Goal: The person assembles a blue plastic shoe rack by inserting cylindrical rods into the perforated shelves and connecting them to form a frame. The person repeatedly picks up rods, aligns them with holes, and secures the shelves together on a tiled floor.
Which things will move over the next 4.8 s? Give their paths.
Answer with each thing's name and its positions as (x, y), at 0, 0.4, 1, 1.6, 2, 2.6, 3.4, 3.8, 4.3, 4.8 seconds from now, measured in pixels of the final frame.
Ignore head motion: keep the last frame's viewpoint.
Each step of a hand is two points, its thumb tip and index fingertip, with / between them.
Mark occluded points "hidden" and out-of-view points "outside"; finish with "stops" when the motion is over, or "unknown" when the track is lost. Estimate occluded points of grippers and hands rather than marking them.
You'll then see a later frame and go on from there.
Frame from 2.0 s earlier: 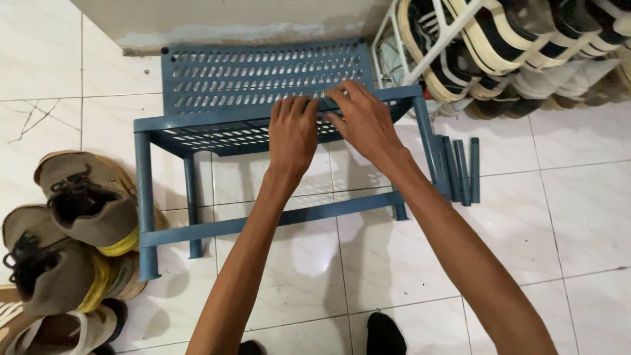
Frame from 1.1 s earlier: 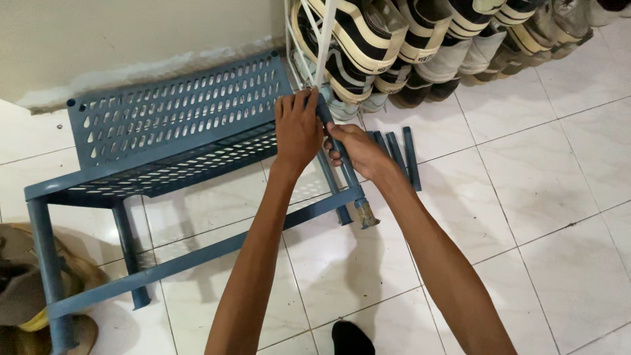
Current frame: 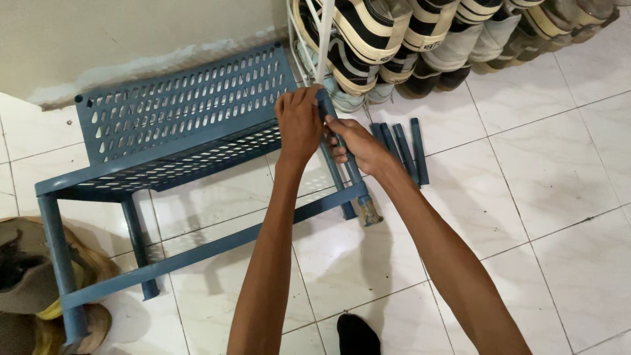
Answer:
blue plastic shoe rack frame: (200, 199) (199, 199) (203, 189) (208, 187) (214, 181) (227, 184) (243, 198) (246, 192) stops
left hand: (313, 104)/(320, 86) (317, 111)/(319, 86) (344, 161)/(329, 114) (342, 184)/(345, 140) (345, 183)/(338, 140) (206, 185)/(188, 167) (115, 229)/(80, 220) (102, 211)/(98, 224) (101, 211)/(110, 227) (100, 209)/(115, 223)
right hand: (328, 117)/(330, 132) (327, 117)/(333, 134) (334, 119)/(326, 132) (337, 115)/(337, 129) (336, 117)/(343, 126) (249, 149)/(255, 145) (101, 182)/(94, 157) (100, 201)/(105, 178) (89, 202)/(104, 188) (89, 203)/(99, 189)

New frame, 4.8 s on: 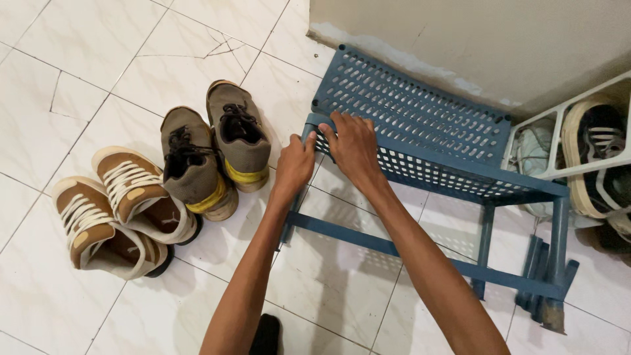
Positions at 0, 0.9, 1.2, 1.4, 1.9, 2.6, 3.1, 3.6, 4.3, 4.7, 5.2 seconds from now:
blue plastic shoe rack frame: (426, 201) (429, 203) (425, 201) (427, 197) (434, 194) (434, 191) (431, 186) (431, 186) (436, 200) (427, 206) (401, 202)
left hand: (313, 134)/(302, 148) (310, 134)/(310, 163) (309, 131)/(313, 157) (314, 146)/(304, 159) (312, 181)/(296, 169) (317, 215)/(291, 191) (311, 212)/(293, 195) (311, 210)/(294, 193) (314, 210)/(297, 186) (334, 202)/(336, 184) (361, 162)/(369, 139)
right hand: (321, 127)/(330, 121) (323, 129)/(323, 115) (322, 127)/(321, 115) (325, 127)/(325, 109) (323, 129)/(331, 102) (314, 174)/(307, 163) (293, 171)/(310, 167) (319, 166)/(322, 167) (316, 163)/(301, 148) (385, 151)/(394, 128) (449, 177)/(448, 158)

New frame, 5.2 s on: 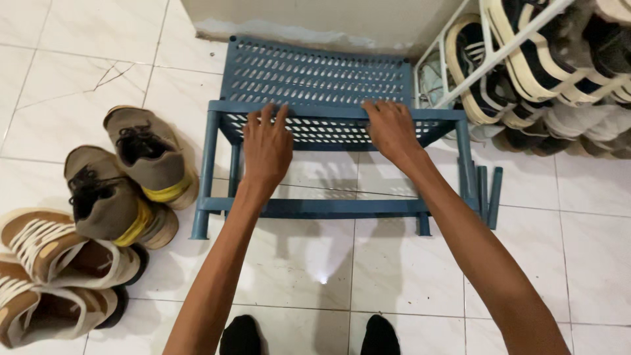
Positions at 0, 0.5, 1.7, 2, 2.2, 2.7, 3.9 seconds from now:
blue plastic shoe rack frame: (335, 158) (333, 159) (357, 155) (367, 176) (369, 191) (357, 205) (322, 201)
left hand: (284, 131)/(284, 106) (294, 116)/(287, 106) (305, 133)/(307, 114) (324, 171)/(317, 157) (354, 176)/(348, 161) (379, 196)/(387, 166) (476, 233)/(472, 220)
right hand: (373, 122)/(367, 104) (357, 121)/(368, 115) (379, 152)/(394, 132) (386, 188)/(402, 170) (383, 216)/(399, 196) (378, 260)/(384, 215) (472, 218)/(475, 218)

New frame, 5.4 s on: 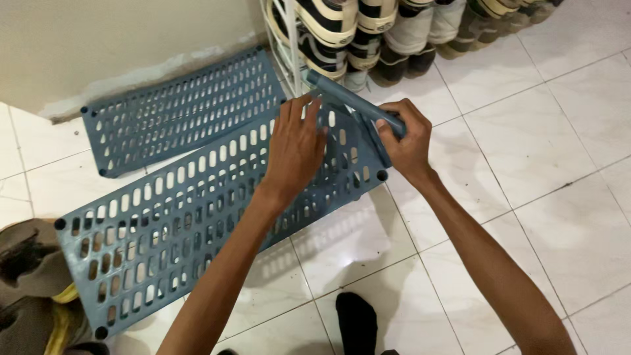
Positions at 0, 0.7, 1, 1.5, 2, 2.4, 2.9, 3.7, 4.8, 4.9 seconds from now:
blue plastic shoe rack frame: (222, 212) (278, 182) (287, 175) (298, 172) (301, 173) (296, 175) (296, 174) (304, 170) (308, 166) (308, 166)
blue plastic rod: (355, 102) (196, 144) (154, 157) (92, 167) (79, 166) (67, 180) (69, 179) (88, 172) (78, 170) (79, 170)
left hand: (322, 131)/(318, 100) (180, 156)/(168, 137) (162, 179)/(154, 169) (166, 181)/(151, 165) (171, 175)/(164, 168) (168, 174)/(160, 169) (168, 175)/(162, 168) (175, 175)/(167, 174) (169, 175)/(161, 170) (169, 175)/(157, 167)
right hand: (380, 119)/(380, 111) (223, 146)/(222, 128) (167, 158)/(163, 139) (119, 152)/(135, 134) (106, 144)/(124, 128) (110, 166)/(118, 150) (119, 167)/(119, 148) (153, 171)/(131, 155) (155, 173)/(134, 151) (155, 172)/(140, 156)

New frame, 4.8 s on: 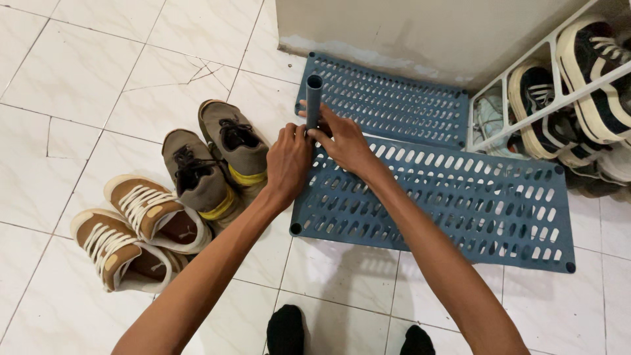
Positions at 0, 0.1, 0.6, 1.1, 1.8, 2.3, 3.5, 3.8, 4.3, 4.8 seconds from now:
blue plastic shoe rack frame: (432, 201) (431, 201) (431, 197) (428, 200) (391, 195) (375, 189) (273, 164) (273, 159) stops
blue plastic rod: (314, 106) (313, 106) (317, 103) (199, 77) stops
blue plastic rod: hidden hidden hidden hidden hidden hidden (461, 228) (461, 228) (454, 207) (477, 202)
left hand: (309, 139)/(305, 131) (309, 139)/(305, 127) (311, 138)/(308, 129) (314, 149)/(304, 141) (415, 210)/(414, 177) (456, 264)/(483, 226) (443, 202)/(454, 187) (461, 225)/(465, 215) (426, 237)/(440, 219) (458, 237)/(462, 219)
right hand: (310, 132)/(308, 106) (309, 132)/(309, 112) (310, 130)/(316, 113) (328, 139)/(333, 127) (429, 175)/(436, 160) (491, 200)/(521, 192) (477, 194)/(479, 197) (472, 231)/(471, 231) (449, 228)/(457, 224) (461, 226)/(470, 219)

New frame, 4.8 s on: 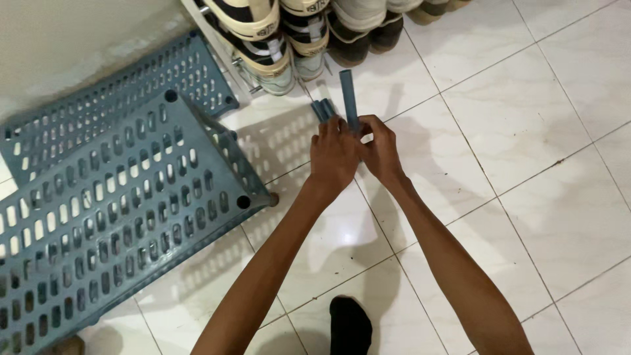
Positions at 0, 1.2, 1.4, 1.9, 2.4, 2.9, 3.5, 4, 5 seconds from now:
blue plastic shoe rack frame: (108, 212) (148, 215) (149, 215) (152, 214) (145, 214) (144, 213) (150, 207) (145, 209) (140, 212)
blue plastic rod: (350, 104) (260, 41) (268, 67) (265, 60) (268, 67) (262, 68) (258, 65) stops
left hand: (353, 150)/(346, 129) (250, 115)/(237, 100) (247, 115)/(239, 100) (248, 117)/(243, 98) (254, 121)/(244, 98) (251, 124)/(251, 98) (252, 120)/(254, 95) (246, 113)/(242, 91) (242, 113)/(239, 97)
right hand: (351, 136)/(356, 124) (255, 78)/(263, 54) (259, 86)/(266, 59) (257, 88)/(262, 60) (259, 95)/(263, 76) (254, 95)/(260, 71) (251, 97)/(246, 64) (251, 88)/(258, 66) (244, 81)/(252, 49)

